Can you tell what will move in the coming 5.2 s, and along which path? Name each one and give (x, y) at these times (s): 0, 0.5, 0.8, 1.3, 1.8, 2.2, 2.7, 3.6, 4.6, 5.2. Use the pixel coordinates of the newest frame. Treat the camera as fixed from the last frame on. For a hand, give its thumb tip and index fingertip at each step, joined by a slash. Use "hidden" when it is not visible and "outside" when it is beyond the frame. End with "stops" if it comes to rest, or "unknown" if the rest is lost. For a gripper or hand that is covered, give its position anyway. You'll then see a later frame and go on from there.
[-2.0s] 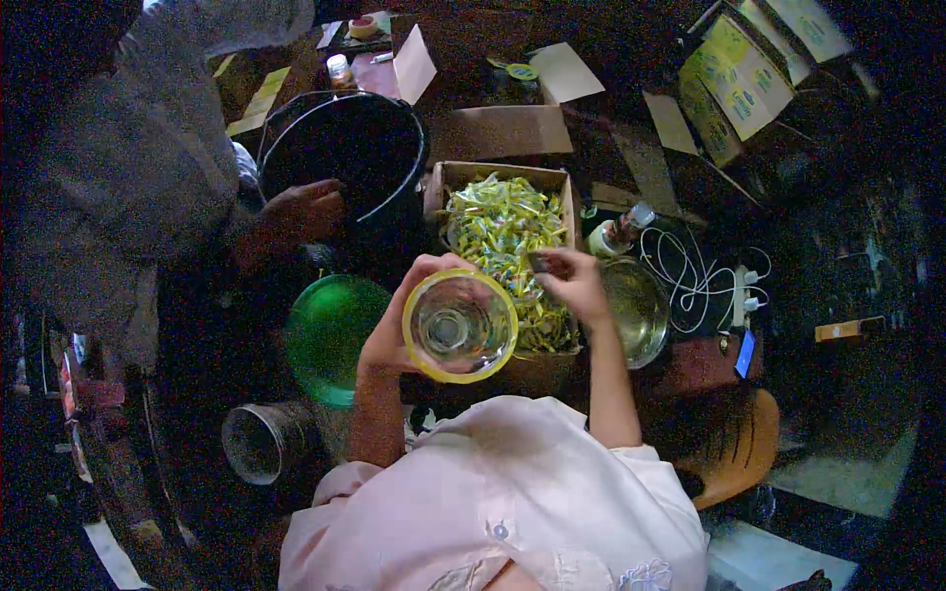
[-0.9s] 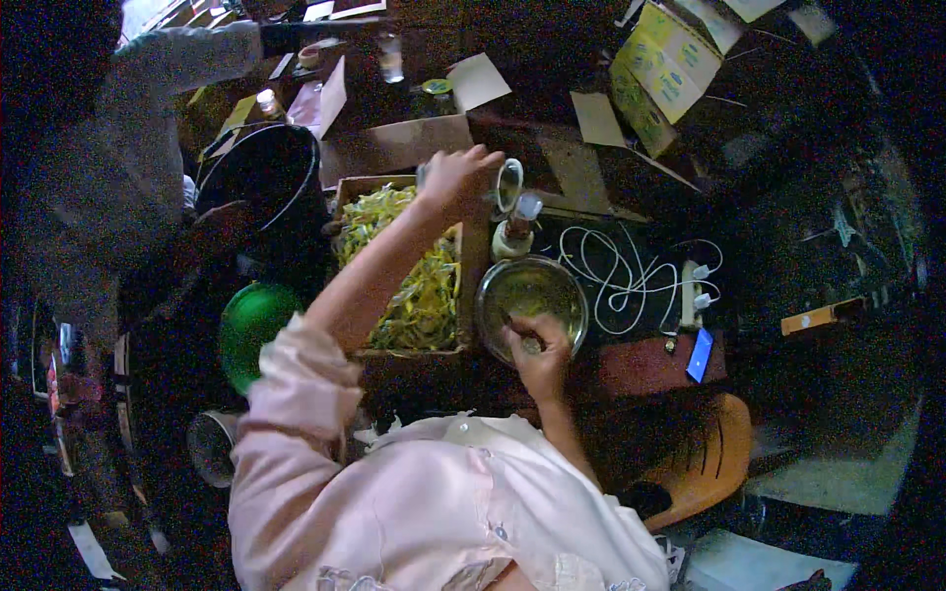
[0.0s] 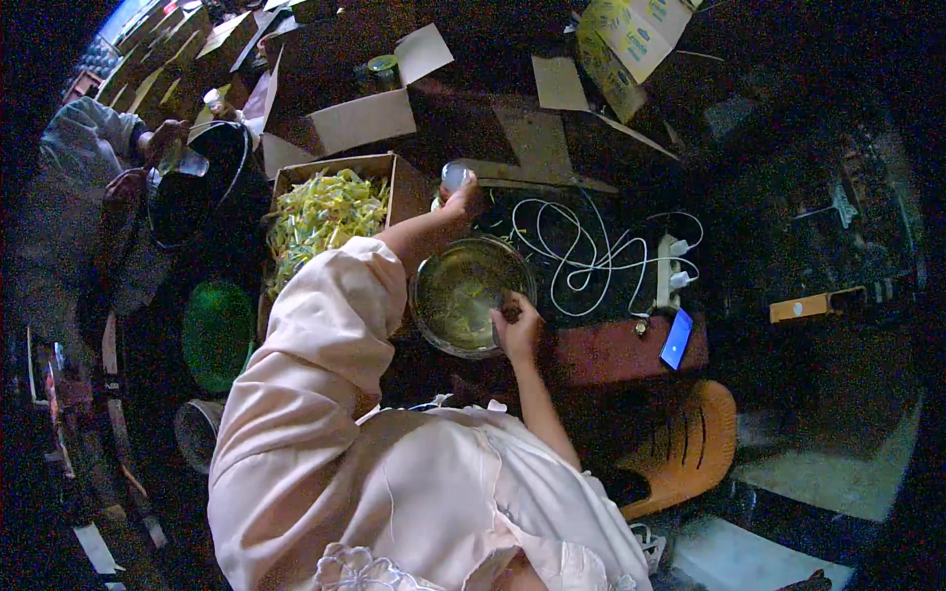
empty clear plastic cup with yellow rim: (457, 183) (456, 185) (456, 185) (456, 185) (456, 185) (456, 185) (456, 185) (457, 185) (410, 144) (298, 162)
small metal knife blade: (506, 306) (483, 283) (495, 296) (498, 307) (499, 319) (535, 337) (532, 345) hidden hidden hidden
stack of nested plastic cups: (448, 201) (448, 201) (448, 201) (448, 201) (448, 201) (448, 201) (448, 201) (450, 210) (364, 174) (278, 198)
left hand: (455, 198)/(462, 185) (489, 219)/(509, 199) (347, 266)/(329, 231) (234, 319)/(217, 305) (224, 328)/(211, 312) (222, 317)/(210, 300) (239, 313)/(228, 297) (246, 315)/(232, 300) (295, 230)/(296, 218) (247, 250)/(248, 247)
right hand: (494, 311)/(506, 296) (481, 291)/(486, 273) (484, 305)/(496, 281) (491, 318)/(500, 296) (494, 325)/(507, 303) (535, 328)/(570, 321) (531, 336)/(573, 328) (428, 225)/(464, 198) (408, 161)/(392, 165) (317, 174)/(334, 168)

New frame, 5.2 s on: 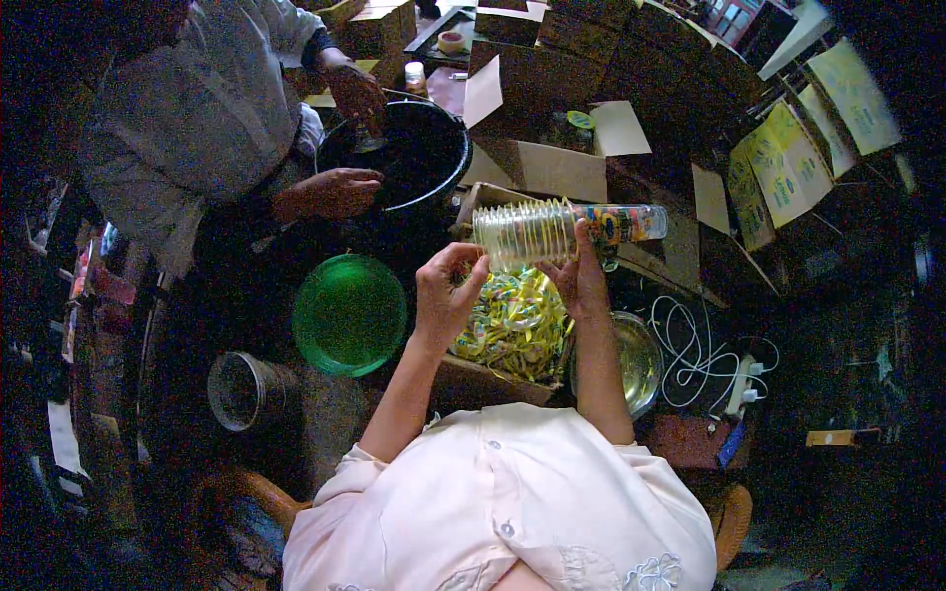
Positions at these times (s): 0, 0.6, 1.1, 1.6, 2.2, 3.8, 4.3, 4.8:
empty clear plastic cup with yellow rim: (624, 223) (629, 228) (630, 236) (629, 238) (632, 242) (625, 243) stops
left hand: (485, 259)/(482, 255) (497, 260)/(486, 257) (495, 262)/(481, 258) (496, 265)/(486, 254) (507, 262)/(489, 251) (521, 266)/(483, 241) (527, 267)/(478, 232) (529, 266)/(476, 233)
right hand: (583, 224)/(572, 216) (589, 229)/(569, 221) (587, 233)/(566, 223) (582, 233)/(566, 225) (585, 235)/(573, 225) (574, 236)/(566, 222) stops

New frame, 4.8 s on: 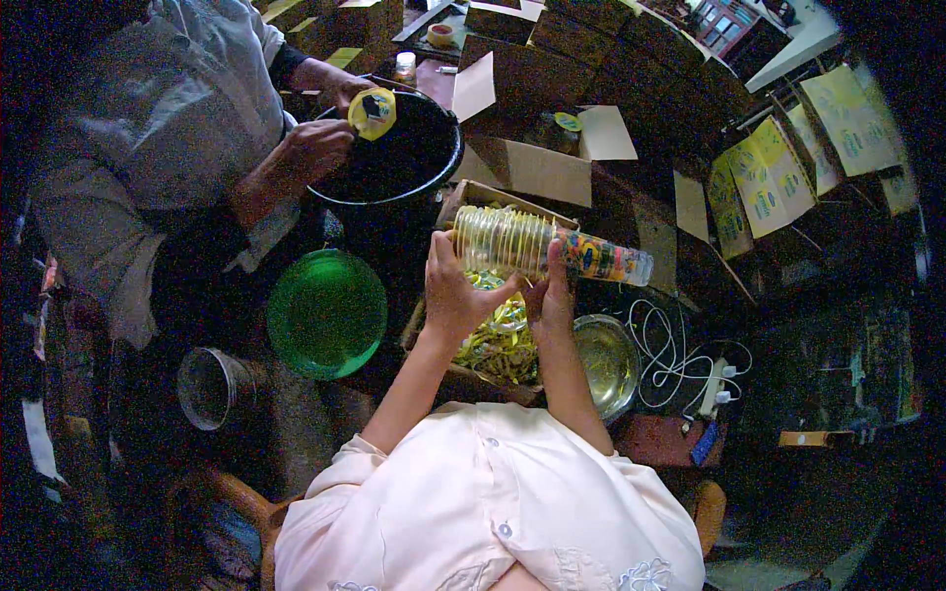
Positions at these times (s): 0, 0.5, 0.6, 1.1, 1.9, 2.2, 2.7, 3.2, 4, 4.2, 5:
empty clear plastic cup with yellow rim: (609, 260) (607, 264) (607, 265) (607, 266) (657, 272) (630, 271) (639, 267) stops
stack of nested plastic cups: (535, 245) (534, 247) (533, 247) (531, 246) (623, 279) (606, 285) stops
plastic drink cup with yellow Lemon lid: (565, 130) (565, 130) (565, 130) (565, 130) (565, 130) (565, 130) (565, 130) (565, 130) (566, 131) (553, 135) (450, 297)
right hand: (557, 248)/(550, 237) (557, 247)/(551, 235) (555, 247)/(548, 235) (562, 248)/(547, 237) (614, 265)/(631, 264) (591, 279)/(618, 274) (602, 288)/(628, 271) (542, 185)/(556, 166) (563, 151)/(579, 153) (555, 141)/(571, 143) (472, 366)/(473, 353)

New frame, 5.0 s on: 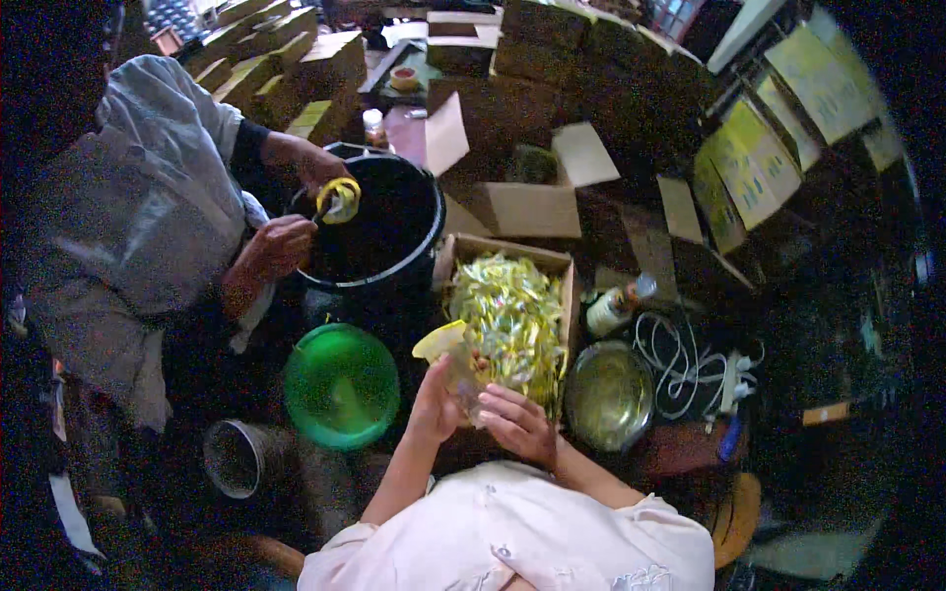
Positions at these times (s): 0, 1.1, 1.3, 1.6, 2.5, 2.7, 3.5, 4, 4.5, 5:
small metal knife blade: hidden (634, 424) (646, 430) (660, 369) (467, 311) (471, 316) (454, 331) (454, 334) (455, 332) (466, 331)
plastic drink cup with yellow Lemon lid: (455, 369) (451, 416) (468, 391) (485, 365) (461, 318) (461, 317) (452, 347) (451, 348) (451, 344) (449, 339)
left hand: (439, 357)/(467, 347) (444, 392)/(456, 374) (486, 393)/(470, 354) (500, 382)/(480, 331) (489, 342)/(469, 290) (488, 340)/(467, 286) (467, 379)/(481, 317) (467, 378)/(486, 321) (468, 375)/(487, 320) (462, 369)/(481, 314)
right hand: (489, 426)/(487, 416) (634, 417)/(633, 418) (644, 428)/(643, 425) (650, 383)/(661, 373) (495, 330)/(479, 313) (502, 333)/(486, 317) (488, 344)/(466, 336) (488, 342)/(466, 335) (490, 340)/(471, 334) (517, 335)/(484, 332)

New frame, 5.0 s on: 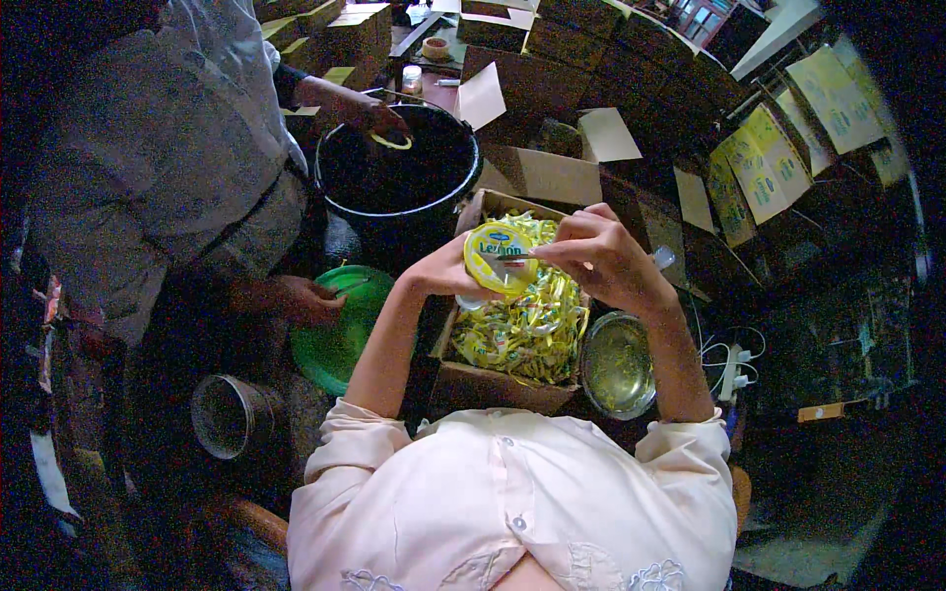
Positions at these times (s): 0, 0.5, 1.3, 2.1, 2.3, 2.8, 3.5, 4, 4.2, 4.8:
small metal knife blade: (514, 257) (566, 242) (569, 311) (576, 321) (570, 320) (574, 320) (578, 315) stops
plastic drink cup with yellow Lemon lid: (498, 262) (478, 248) (400, 174) (399, 162) (402, 159) (406, 147) (413, 174) (411, 173) (420, 175) (410, 174)
left hand: (502, 301)/(522, 251) (491, 283)/(498, 225) (407, 180)/(404, 180) (401, 178)/(391, 172) (403, 180)/(394, 173) (415, 182)/(406, 175) (428, 183)/(417, 175) (429, 185)/(419, 175) (434, 184)/(423, 174) (441, 180)/(429, 169)
right hand: (563, 267)/(535, 258) (593, 253)/(584, 244) (580, 326)/(573, 306) (586, 333)/(588, 312) (581, 332)/(583, 313) (585, 334)/(585, 313) (589, 330)/(593, 308) stops

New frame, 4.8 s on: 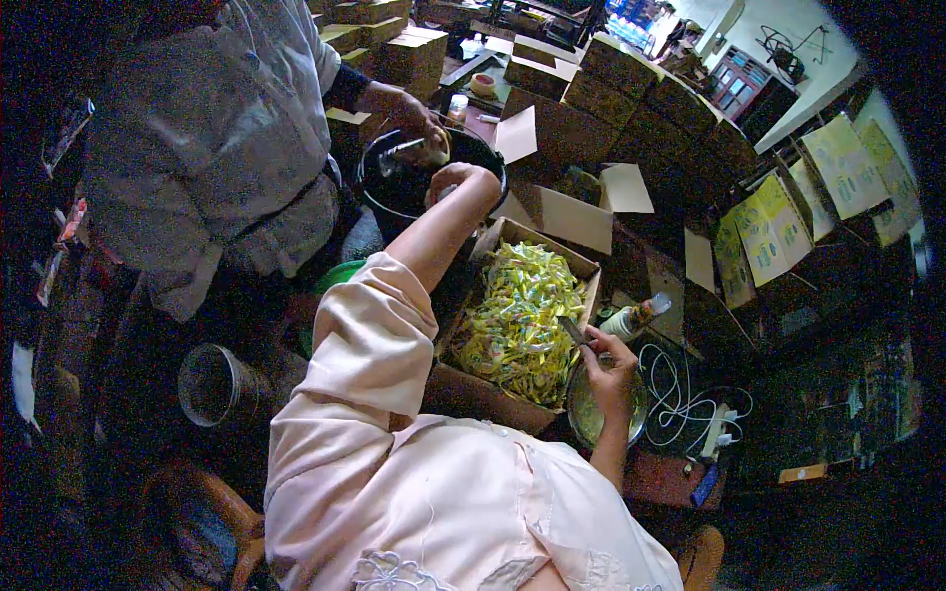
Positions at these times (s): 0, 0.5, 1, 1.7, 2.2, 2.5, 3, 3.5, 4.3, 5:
small metal knife blade: (575, 332) (574, 331) (573, 327) (605, 360) (608, 370) (615, 356) (599, 337) (592, 314) (604, 326) (552, 277)
plastic drink cup with yellow Lemon lid: (442, 194) (437, 185) (435, 172) (472, 191) (451, 201) (450, 206) (431, 202) (430, 202) (447, 204) (515, 272)
left hand: (469, 205)/(459, 193) (471, 203)/(462, 191) (466, 204)/(457, 190) (472, 211)/(460, 192) (454, 204)/(441, 201) (437, 200)/(424, 204) (439, 209)/(423, 198) (441, 224)/(424, 197) (446, 233)/(428, 202) (505, 304)/(507, 251)
right hand: (585, 349)/(590, 328) (585, 348)/(591, 326) (583, 346)/(590, 324) (609, 347)/(619, 335) (611, 360)/(622, 348) (607, 357)/(617, 346) (596, 344)/(607, 332) (587, 331)/(598, 321) (597, 329)/(604, 323) (574, 296)/(574, 278)

